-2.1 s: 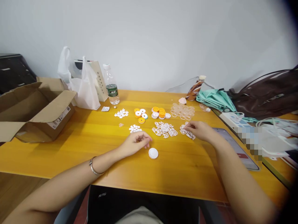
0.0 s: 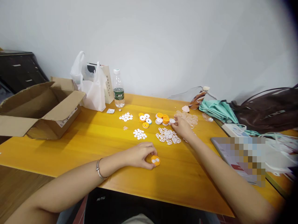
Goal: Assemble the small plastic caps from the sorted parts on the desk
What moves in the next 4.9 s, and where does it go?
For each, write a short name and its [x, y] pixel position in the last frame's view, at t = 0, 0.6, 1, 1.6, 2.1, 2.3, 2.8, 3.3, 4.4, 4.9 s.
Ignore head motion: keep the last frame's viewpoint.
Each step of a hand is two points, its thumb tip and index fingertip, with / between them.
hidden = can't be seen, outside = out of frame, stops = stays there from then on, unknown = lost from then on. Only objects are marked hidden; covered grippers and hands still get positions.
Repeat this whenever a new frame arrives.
left hand: [154, 166]/[156, 157] [155, 165]/[158, 158] [153, 165]/[158, 158] [154, 161]/[150, 159] [150, 158]/[150, 161] [147, 146]/[148, 148] [141, 136]/[140, 137] [156, 161]/[157, 157] [159, 157]/[154, 158] [158, 156]/[155, 157]
right hand: [172, 123]/[173, 118] [163, 142]/[163, 143] [156, 164]/[158, 154] [150, 167]/[154, 158] [152, 165]/[155, 158] [152, 165]/[154, 157] [152, 165]/[154, 157] [152, 164]/[155, 154] [155, 163]/[156, 150] [154, 162]/[157, 150]

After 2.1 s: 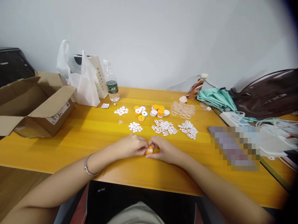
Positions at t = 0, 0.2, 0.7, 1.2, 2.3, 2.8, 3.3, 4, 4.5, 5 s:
orange round plastic cap: [149, 150] [149, 150] [148, 149] hidden [153, 150] [153, 149] [151, 145] [150, 144] [154, 143] [155, 143]
left hand: [145, 150]/[145, 152] [142, 139]/[143, 140] [136, 129]/[136, 130] [151, 152]/[152, 149] [153, 148]/[149, 149] [153, 147]/[150, 149] [138, 119]/[137, 120] [150, 140]/[148, 138] [150, 144]/[150, 143] [150, 146]/[149, 144]
right hand: [147, 157]/[150, 150] [147, 156]/[149, 149] [147, 156]/[149, 149] [147, 156]/[150, 146] [150, 154]/[151, 142] [150, 154]/[152, 142] [151, 149]/[150, 145] [149, 148]/[151, 143] [150, 149]/[153, 144] [150, 148]/[153, 144]

